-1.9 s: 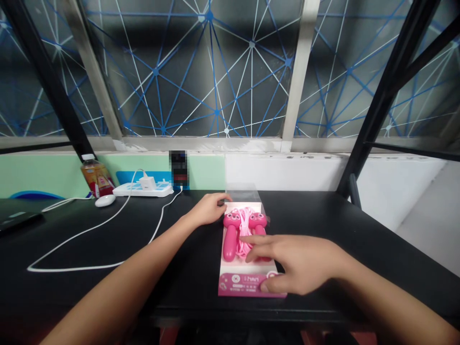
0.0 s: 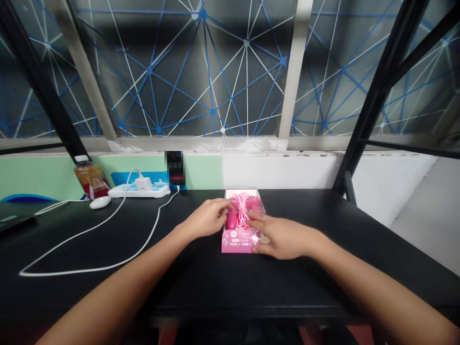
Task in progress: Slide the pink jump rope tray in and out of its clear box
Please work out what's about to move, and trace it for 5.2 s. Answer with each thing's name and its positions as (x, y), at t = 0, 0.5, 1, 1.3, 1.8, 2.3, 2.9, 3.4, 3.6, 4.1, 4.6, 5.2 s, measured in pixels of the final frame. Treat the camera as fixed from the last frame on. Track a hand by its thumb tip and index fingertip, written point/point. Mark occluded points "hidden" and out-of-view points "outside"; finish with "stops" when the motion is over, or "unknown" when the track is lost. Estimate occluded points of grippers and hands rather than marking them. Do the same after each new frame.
pink jump rope: (242, 213) (244, 210) (241, 207) (241, 204) (240, 203) (240, 203) (240, 203) (240, 203) (240, 203) (240, 203) (239, 215) (241, 223)
pink and white cardboard tray: (242, 229) (242, 228) (243, 220) (242, 217) (242, 217) (241, 218) (241, 218) (241, 218) (241, 218) (240, 220) (241, 233) (237, 250)
left hand: (224, 214)/(235, 213) (226, 211)/(240, 208) (224, 213)/(237, 214) (231, 227)/(237, 213) (224, 222)/(233, 215) (224, 223)/(234, 214) (227, 227)/(237, 215) (227, 224)/(235, 217) (227, 223)/(234, 215) (224, 227)/(233, 218) (229, 221)/(235, 218) (230, 206)/(228, 206)
right hand: (256, 252)/(246, 222) (253, 253)/(244, 254) (255, 231)/(247, 210) (256, 222)/(252, 203) (267, 226)/(254, 210) (260, 225)/(251, 222) (257, 226)/(248, 210) (261, 224)/(250, 219) (262, 224)/(249, 217) (258, 223)/(249, 219) (260, 256)/(245, 218) (256, 294)/(232, 298)

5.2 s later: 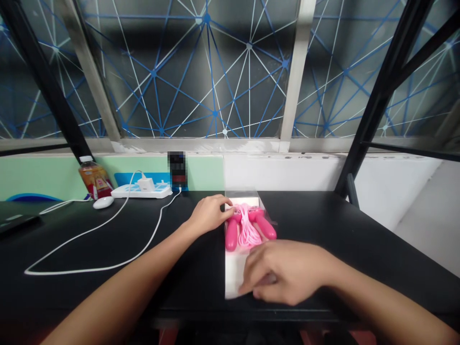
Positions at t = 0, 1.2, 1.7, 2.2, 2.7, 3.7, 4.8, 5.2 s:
pink jump rope: (247, 227) (248, 243) (247, 236) (247, 233) (244, 230) (248, 210) (245, 205) (245, 205)
pink and white cardboard tray: (242, 253) (250, 273) (250, 273) (250, 266) (250, 260) (246, 230) (246, 221) (245, 220)
clear plastic box: (244, 201) (244, 199) (244, 199) (244, 198) (243, 202) (248, 205) (246, 211) (246, 211)
left hand: (234, 210)/(232, 209) (235, 229)/(232, 226) (239, 230)/(232, 222) (231, 209)/(235, 200) (227, 212)/(232, 209) (231, 217)/(239, 217) (229, 225)/(235, 217) (232, 225)/(237, 215)
right hand: (262, 297)/(238, 301) (259, 228)/(258, 226) (246, 258)/(240, 240) (248, 262)/(234, 247) (247, 250)/(234, 239) (243, 268)/(236, 253) (267, 225)/(260, 216) (267, 227)/(260, 214)

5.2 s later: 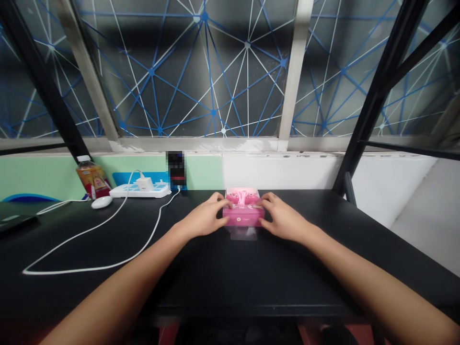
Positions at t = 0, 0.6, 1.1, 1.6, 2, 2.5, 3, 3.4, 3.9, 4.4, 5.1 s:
pink jump rope: (241, 198) (241, 198) (241, 198) (241, 198) (241, 204) (241, 206) (242, 210) (242, 227) (248, 238) (246, 237) (241, 230)
pink and white cardboard tray: (241, 213) (241, 213) (241, 213) (241, 213) (242, 219) (240, 224) (240, 233) (241, 258) (248, 265) stops
clear plastic box: (241, 205) (241, 206) (240, 206) (240, 207) (241, 204) (241, 200) (242, 199) (240, 193) stops
left hand: (228, 219)/(233, 209) (229, 218)/(233, 211) (229, 218)/(236, 211) (220, 220)/(236, 211) (233, 214)/(238, 214) (233, 216)/(238, 209) (234, 206)/(234, 201) (231, 199)/(231, 193) (236, 217)/(234, 211) (238, 225)/(230, 223) (236, 221)/(228, 215)
right hand: (262, 220)/(255, 208) (258, 232)/(256, 225) (257, 218)/(246, 207) (260, 222)/(247, 210) (257, 230)/(248, 209) (250, 239)/(239, 223) (255, 270)/(255, 278) (263, 327)/(246, 319) (258, 225)/(257, 213) (256, 224)/(256, 221) (239, 258)/(229, 237)

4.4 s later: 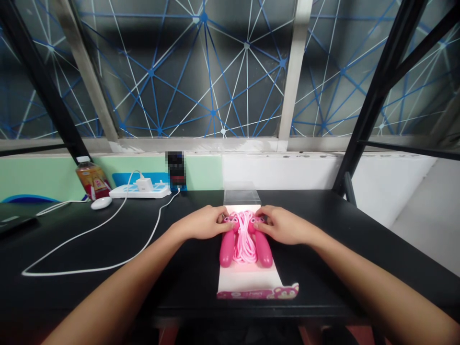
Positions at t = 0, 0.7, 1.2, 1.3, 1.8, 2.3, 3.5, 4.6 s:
pink jump rope: (245, 238) (240, 230) (239, 232) (239, 233) (241, 220) (240, 210) (239, 202) (238, 200)
pink and white cardboard tray: (248, 267) (248, 267) (242, 262) (243, 264) (245, 244) (238, 230) (240, 219) (240, 216)
clear plastic box: (241, 196) (241, 196) (239, 194) (238, 196) (240, 199) (240, 200) (240, 201) (240, 207)
left hand: (236, 226)/(229, 224) (234, 221)/(227, 215) (223, 206)/(228, 196) (222, 206)/(226, 201) (225, 212)/(229, 210) (221, 212)/(232, 209) (232, 213)/(237, 210) (223, 224)/(230, 212)
right hand: (255, 225)/(255, 221) (237, 259)/(227, 237) (243, 261)/(227, 243) (242, 263)/(226, 244) (244, 238)/(235, 224) (237, 278)/(229, 253) (254, 231)/(247, 213) (263, 224)/(256, 213)

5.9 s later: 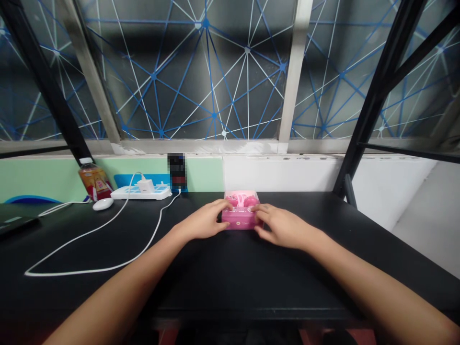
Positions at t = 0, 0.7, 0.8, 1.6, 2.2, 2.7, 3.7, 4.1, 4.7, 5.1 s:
pink jump rope: (241, 202) (241, 202) (241, 202) (241, 202) (241, 202) (241, 202) (240, 213) (241, 213) (244, 241) (246, 243)
pink and white cardboard tray: (241, 216) (241, 216) (241, 216) (241, 216) (241, 216) (241, 216) (241, 230) (240, 235) (248, 268) (248, 268)
left hand: (228, 225)/(236, 212) (231, 223)/(234, 211) (231, 223)/(234, 211) (232, 222)/(235, 211) (233, 224)/(236, 213) (227, 223)/(238, 214) (234, 218)/(238, 215) (235, 208)/(235, 203) (228, 203)/(231, 198) (236, 225)/(235, 218)
right hand: (260, 230)/(255, 223) (269, 226)/(248, 216) (264, 229)/(248, 216) (256, 241)/(256, 231) (256, 222)/(245, 211) (263, 223)/(247, 211) (255, 254)/(242, 224) (257, 268)/(253, 276) (256, 226)/(252, 230) (255, 233)/(256, 225)

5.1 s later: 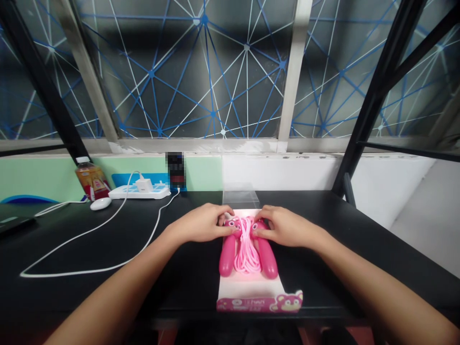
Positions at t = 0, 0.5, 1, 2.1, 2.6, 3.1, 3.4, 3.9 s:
pink jump rope: (247, 245) (246, 241) (245, 242) (243, 235) (242, 225) (246, 217) (243, 206) (243, 208)
pink and white cardboard tray: (249, 274) (249, 274) (249, 274) (246, 267) (247, 251) (244, 243) (242, 225) (244, 223)
left hand: (235, 226)/(234, 218) (235, 229)/(230, 227) (236, 230)/(229, 226) (223, 207)/(225, 202) (224, 214)/(230, 211) (227, 214)/(234, 211) (226, 215)/(233, 215) (235, 227)/(234, 218)
right hand: (256, 234)/(257, 225) (257, 226)/(254, 224) (255, 226)/(252, 222) (244, 265)/(228, 248) (244, 244)/(233, 230) (243, 310)/(227, 278) (244, 270)/(231, 246) (257, 228)/(251, 205)

